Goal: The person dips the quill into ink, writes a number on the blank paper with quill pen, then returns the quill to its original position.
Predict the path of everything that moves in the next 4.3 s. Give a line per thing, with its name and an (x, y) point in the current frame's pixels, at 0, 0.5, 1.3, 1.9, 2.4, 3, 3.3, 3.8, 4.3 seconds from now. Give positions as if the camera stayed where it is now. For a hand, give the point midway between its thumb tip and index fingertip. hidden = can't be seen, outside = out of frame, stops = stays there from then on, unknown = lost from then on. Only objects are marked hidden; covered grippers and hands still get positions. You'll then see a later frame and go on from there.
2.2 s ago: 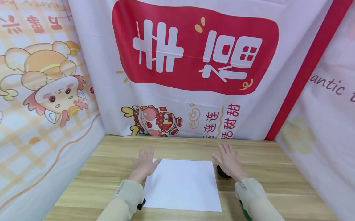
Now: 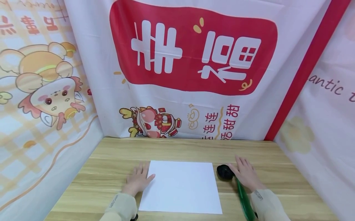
green feather quill pen: (243, 198) (243, 198) (243, 198) (241, 200) (241, 199) (240, 199) (240, 198) (238, 194) (235, 190)
right hand: (230, 159) (231, 163) (235, 174) (234, 179) (234, 180) (235, 182) (235, 181) (234, 170) (233, 165)

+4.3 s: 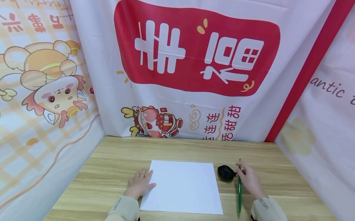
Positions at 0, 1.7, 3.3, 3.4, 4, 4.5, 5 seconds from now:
green feather quill pen: (240, 188) (259, 155) (252, 165) (252, 164) (251, 164) stops

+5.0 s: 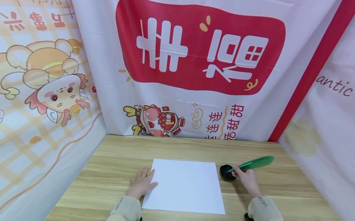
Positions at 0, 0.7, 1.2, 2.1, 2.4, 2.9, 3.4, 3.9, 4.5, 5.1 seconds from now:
green feather quill pen: (252, 164) (248, 164) (245, 164) (244, 163) (245, 163) (245, 161) (246, 160) (246, 157) (244, 155) (242, 152)
right hand: (231, 166) (230, 167) (228, 168) (229, 169) (229, 168) (230, 167) (230, 164) (229, 162) (228, 159) (225, 157)

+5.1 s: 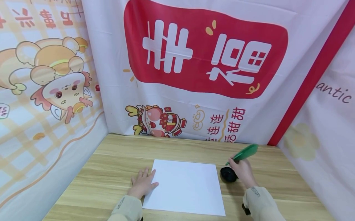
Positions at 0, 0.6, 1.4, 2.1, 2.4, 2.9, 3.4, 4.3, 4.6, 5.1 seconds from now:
green feather quill pen: (243, 154) (239, 152) (234, 149) (230, 146) (227, 146) (222, 145) (219, 145) (214, 145) (213, 146) (211, 146)
right hand: (227, 159) (223, 157) (218, 154) (214, 151) (211, 151) (207, 151) (203, 151) (199, 151) (198, 151) (196, 152)

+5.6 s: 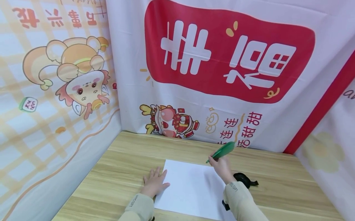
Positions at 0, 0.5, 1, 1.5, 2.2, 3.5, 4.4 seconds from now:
green feather quill pen: (222, 152) (220, 152) (218, 153) (216, 154) (213, 156) (210, 158) (209, 159)
right hand: (207, 156) (205, 157) (204, 158) (202, 160) (199, 162) (197, 164) (196, 165)

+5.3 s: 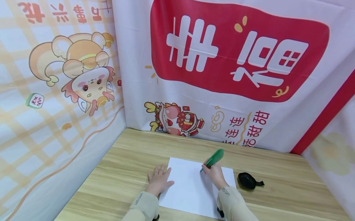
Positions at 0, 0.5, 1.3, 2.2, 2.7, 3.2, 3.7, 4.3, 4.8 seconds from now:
green feather quill pen: (214, 160) (213, 160) (212, 163) (211, 166) (212, 168) (212, 170) (212, 172) (213, 173) (214, 175)
right hand: (200, 165) (200, 166) (198, 169) (197, 173) (197, 175) (198, 177) (198, 179) (198, 181) (198, 183)

